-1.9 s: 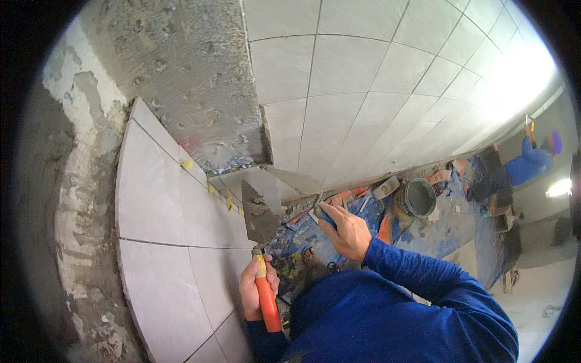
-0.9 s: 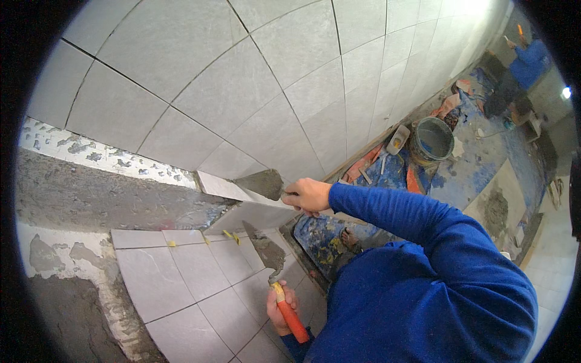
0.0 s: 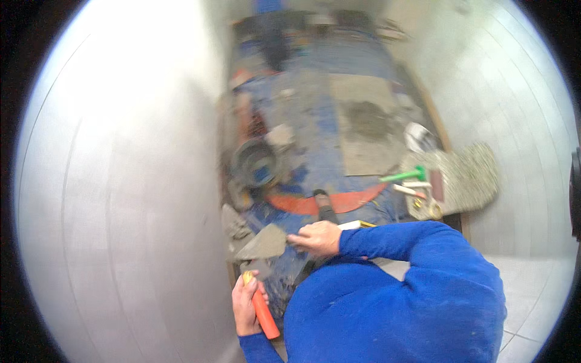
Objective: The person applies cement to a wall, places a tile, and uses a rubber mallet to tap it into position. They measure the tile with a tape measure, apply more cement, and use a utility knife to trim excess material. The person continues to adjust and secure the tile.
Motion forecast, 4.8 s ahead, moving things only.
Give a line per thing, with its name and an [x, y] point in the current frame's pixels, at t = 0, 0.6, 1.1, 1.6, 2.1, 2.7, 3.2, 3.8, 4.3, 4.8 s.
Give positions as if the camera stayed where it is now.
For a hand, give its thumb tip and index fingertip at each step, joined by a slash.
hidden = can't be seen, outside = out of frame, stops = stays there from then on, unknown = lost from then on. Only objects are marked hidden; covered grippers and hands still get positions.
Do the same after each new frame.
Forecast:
orange-handled trowel: [249, 280] [336, 128] [345, 152] [351, 149] stops
trowel with blue and white handle: [285, 239] [369, 127] [370, 156] [381, 127] [379, 113] [378, 134] [354, 141] [349, 106] [358, 89] [333, 105]
left hand: [252, 278]/[257, 272] [343, 129]/[340, 132] [349, 151]/[348, 155] [359, 183]/[358, 181] [359, 194]/[356, 192] [354, 197]/[349, 196] [340, 191]/[338, 193] [333, 111]/[336, 115] [328, 105]/[331, 107] [326, 101]/[328, 105]
right hand: [302, 249]/[289, 239] [369, 128]/[372, 128] [366, 162]/[365, 164] [381, 129]/[379, 131] [381, 119]/[378, 120] [370, 140]/[372, 141] [347, 148]/[353, 150] [341, 107]/[341, 109] [350, 90]/[351, 93] [332, 110]/[336, 111]

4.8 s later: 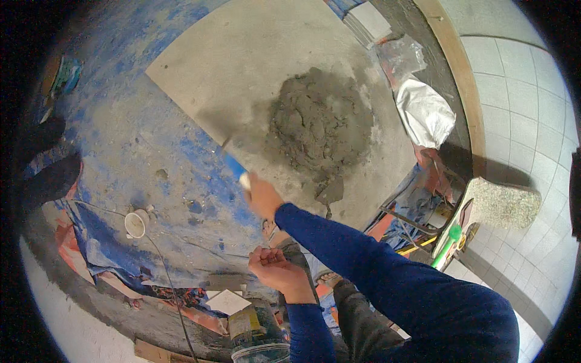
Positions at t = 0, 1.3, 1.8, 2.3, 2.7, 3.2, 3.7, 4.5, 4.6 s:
trowel with blue and white handle: [230, 159] [353, 212] stops
green rubber mallet: [447, 247] [447, 247] [447, 247] [447, 247] [447, 247] [447, 247] [447, 247] [448, 254] [433, 282]
left hand: [252, 253]/[261, 252] outside outside [393, 357]/[396, 354] [398, 347]/[394, 344] [396, 350]/[399, 346] outside outside outside
right hand: [245, 187]/[252, 175] [382, 305]/[380, 302] [410, 252]/[409, 247] [418, 288]/[413, 287] [389, 302]/[378, 301] [427, 345]/[425, 342] [411, 324]/[414, 326] [426, 264]/[421, 260] [401, 295]/[396, 290]

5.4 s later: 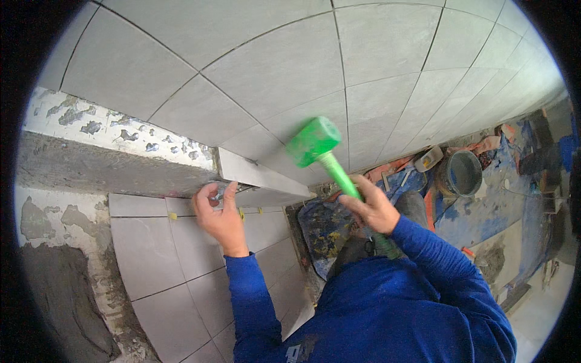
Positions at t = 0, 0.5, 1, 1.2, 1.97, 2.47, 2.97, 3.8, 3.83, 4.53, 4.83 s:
green rubber mallet: [336, 171] [291, 181] [364, 124] [356, 117] [358, 116] [350, 116] [344, 116] [342, 110] [343, 110] [386, 113] [455, 139]
left hand: [233, 183]/[216, 186] [236, 177]/[219, 186] [231, 178]/[225, 184] [229, 177]/[229, 183] [230, 172]/[230, 186] [232, 171]/[233, 186] [230, 170]/[231, 185] [234, 169]/[237, 186] [234, 168]/[237, 185] [245, 183]/[244, 195] [300, 227]/[297, 237]
right hand: [342, 200]/[344, 187] [294, 212]/[299, 191] [346, 123]/[355, 112] [344, 115]/[347, 109] [340, 113]/[342, 111] [331, 116]/[334, 114] [325, 113]/[329, 111] [325, 107]/[328, 103] [325, 107]/[329, 103] [391, 107]/[386, 103] [452, 137]/[452, 132]

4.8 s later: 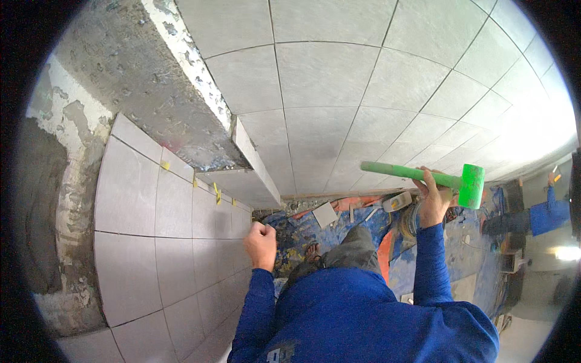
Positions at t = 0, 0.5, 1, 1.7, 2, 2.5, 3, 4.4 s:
green rubber mallet: [428, 176] [397, 273] [415, 343] [407, 348] [407, 348] [407, 348] [407, 348] hidden
yellow and black tape measure: hidden hidden [396, 361] [367, 357] [357, 357] [401, 295] [366, 247] [372, 154]
left hand: [270, 224]/[265, 233] [299, 239]/[296, 237] [315, 223]/[312, 222] [384, 241]/[382, 240] [385, 255]/[385, 252] [332, 276]/[337, 271] [332, 247]/[331, 252] [272, 159]/[273, 159]
right hand: [426, 174]/[427, 171] [386, 279]/[385, 285] [408, 334]/[406, 332] [373, 353]/outside [363, 350]/[361, 355] [399, 295]/[400, 289] [361, 249]/[361, 245] [361, 157]/[361, 152]

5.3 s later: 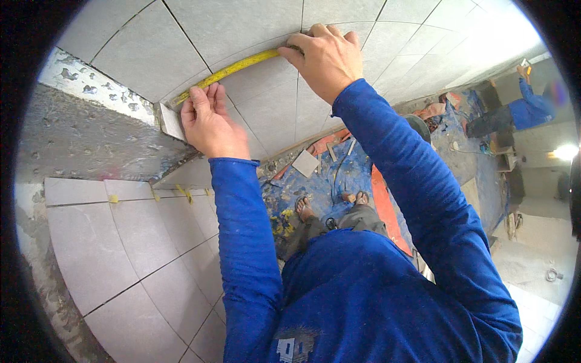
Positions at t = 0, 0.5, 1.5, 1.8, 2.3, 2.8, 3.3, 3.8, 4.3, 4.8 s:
left hand: [193, 90]/[198, 89] [191, 87]/[196, 86] [178, 130]/[164, 136] [178, 131]/[169, 136] [177, 133]/[170, 133] [179, 129]/[171, 133] [180, 125]/[173, 133] [175, 126]/[171, 134] stops
right hand: [283, 50]/[294, 42] [278, 48]/[290, 38] [277, 49]/[291, 42] [277, 49]/[292, 43] [277, 49]/[294, 44] [280, 49]/[295, 44] [279, 49]/[294, 43] [279, 47]/[292, 41] [277, 38]/[291, 27] [275, 47]/[290, 40]

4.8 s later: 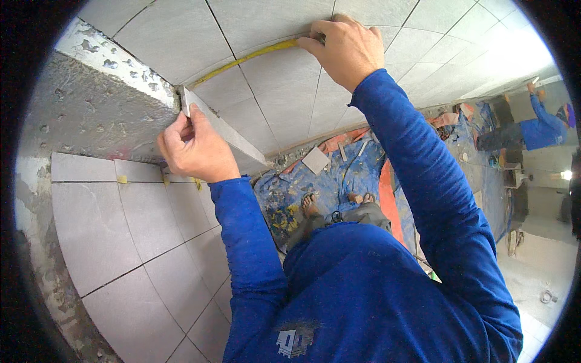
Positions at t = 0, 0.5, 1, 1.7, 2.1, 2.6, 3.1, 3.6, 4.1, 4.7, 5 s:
yellow and black tape measure: [320, 38] [311, 39] [299, 41] [405, 204] [408, 208] [389, 202] [369, 203] [428, 205] [424, 298] [429, 290] [429, 290]
left hand: [193, 108]/[189, 118] [194, 109]/[185, 120] [193, 112]/[182, 123] [281, 193]/[275, 190] [310, 181]/[304, 176] [325, 175]/[315, 164] [337, 142]/[329, 126] [436, 202]/[435, 190] [428, 232]/[428, 230] [416, 249]/[417, 243] [421, 248]/[420, 240]
right hand: [301, 42]/[316, 37] [302, 41]/[313, 38] [298, 42]/[307, 37] [400, 195]/[399, 191] [406, 192]/[403, 195] [388, 190]/[382, 191] [360, 200]/[360, 194] [434, 206]/[433, 204] [421, 293]/[420, 300] [418, 226]/[415, 230] [433, 236]/[429, 239]

